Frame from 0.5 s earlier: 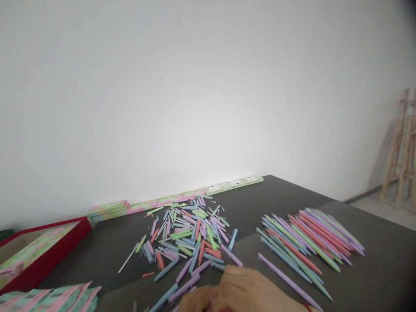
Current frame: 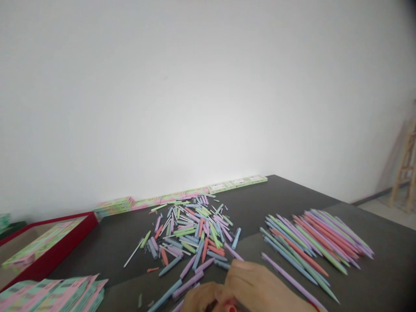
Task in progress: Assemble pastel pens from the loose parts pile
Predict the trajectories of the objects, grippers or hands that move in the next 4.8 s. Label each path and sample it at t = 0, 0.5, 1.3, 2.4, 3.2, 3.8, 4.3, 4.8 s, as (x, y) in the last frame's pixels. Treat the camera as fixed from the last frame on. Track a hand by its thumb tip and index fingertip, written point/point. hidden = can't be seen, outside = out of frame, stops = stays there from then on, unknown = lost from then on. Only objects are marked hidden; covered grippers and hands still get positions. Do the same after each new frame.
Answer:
pink pen barrel: (231, 308) (224, 267) (212, 284) (191, 280) hidden hidden hidden hidden
right hand: outside/(225, 310) (229, 261)/(230, 269) (217, 299)/(217, 299) (223, 251)/(222, 254) (226, 216)/(227, 213) (212, 216)/(214, 214) (212, 273)/(209, 278) (213, 269)/(210, 277)

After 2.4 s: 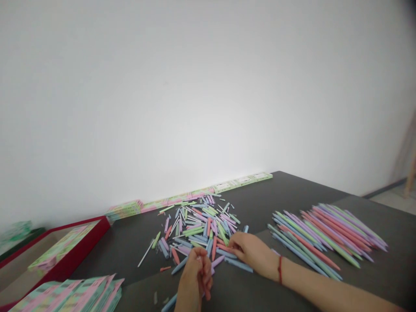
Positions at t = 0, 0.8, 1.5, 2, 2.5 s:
right hand: (232, 248)/(231, 252) (233, 214)/(234, 212) (219, 215)/(221, 213) (223, 270)/(220, 274) (223, 266)/(221, 273)

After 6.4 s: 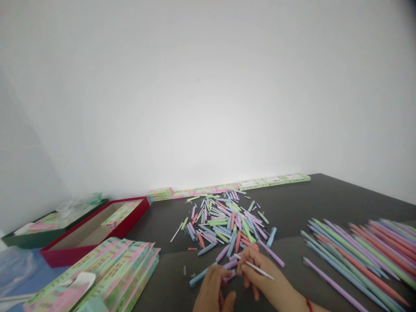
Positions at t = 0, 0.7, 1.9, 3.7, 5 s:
white pen refill: (255, 268) (250, 268) (265, 257) (256, 268) (253, 271)
right hand: (238, 266)/(240, 271) (236, 266)/(235, 267) (245, 251)/(243, 253) (242, 263)/(239, 265) (250, 262)/(243, 262)

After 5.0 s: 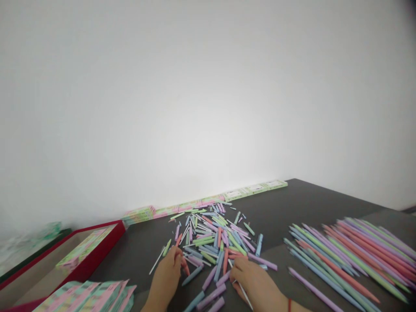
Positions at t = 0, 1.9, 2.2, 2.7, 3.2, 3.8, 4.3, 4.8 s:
white pen refill: (244, 294) (237, 285) stops
small pink pen plunger: hidden hidden hidden hidden hidden (234, 280) (226, 264) (224, 263)
left hand: (179, 255)/(183, 262) (236, 310)/(242, 311) outside (235, 308)/(241, 311) (215, 263)/(218, 269) (234, 283)/(240, 306) (225, 267)/(233, 275) (222, 269)/(224, 264)

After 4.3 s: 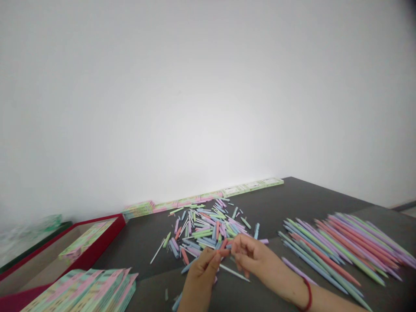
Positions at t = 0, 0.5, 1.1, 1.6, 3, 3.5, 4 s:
small pink pen plunger: (224, 252) (222, 251) (222, 256) (220, 260) (222, 265) (221, 267) (223, 271)
left hand: (222, 255)/(229, 263) (220, 256)/(221, 253) (224, 261)/(226, 254) (217, 261)/(222, 259) (216, 258)/(230, 252) (216, 264)/(232, 254) (219, 268)/(234, 257)
right hand: (232, 258)/(233, 259) (228, 252)/(223, 261) (227, 264)/(220, 260) (228, 264)/(223, 267) (228, 266)/(219, 269) (228, 265)/(220, 274) (229, 267)/(221, 272)

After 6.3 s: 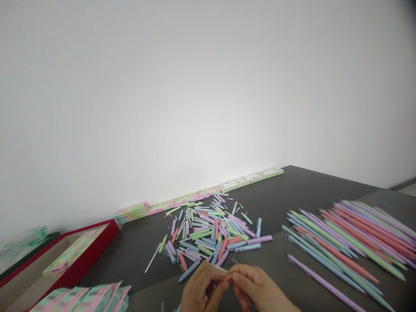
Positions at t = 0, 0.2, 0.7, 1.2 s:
right hand: (229, 273)/(229, 290) (230, 273)/(229, 285) (232, 264)/(227, 273) (230, 263)/(229, 275)

